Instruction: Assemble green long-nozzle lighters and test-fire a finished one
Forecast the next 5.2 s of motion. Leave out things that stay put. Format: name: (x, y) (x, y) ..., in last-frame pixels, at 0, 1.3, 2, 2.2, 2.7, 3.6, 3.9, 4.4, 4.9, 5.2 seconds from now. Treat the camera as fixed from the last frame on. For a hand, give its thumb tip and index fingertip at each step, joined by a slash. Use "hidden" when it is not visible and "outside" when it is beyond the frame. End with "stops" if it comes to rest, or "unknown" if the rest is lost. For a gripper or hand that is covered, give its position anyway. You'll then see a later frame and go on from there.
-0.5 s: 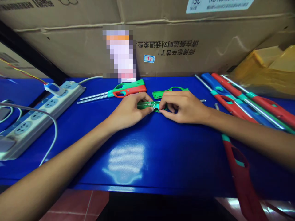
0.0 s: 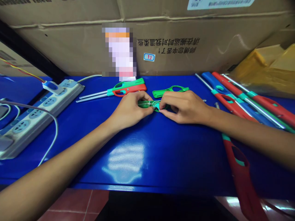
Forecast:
left hand: (153, 110)/(152, 106) (155, 107)/(156, 103) (156, 109)/(158, 105) (158, 110)/(158, 107) (159, 112)/(159, 108) (158, 111)/(155, 111) (158, 109)/(154, 110) (159, 109)/(156, 109) (161, 111)/(159, 109) (160, 110)/(160, 108)
right hand: (163, 109)/(163, 111) (159, 108)/(159, 106) (162, 105)/(158, 102) (160, 107)/(158, 103) (159, 108)/(159, 104) (161, 109)/(156, 106) (164, 112)/(158, 102) (168, 109)/(165, 112) (165, 106)/(171, 110) (163, 104)/(164, 107)

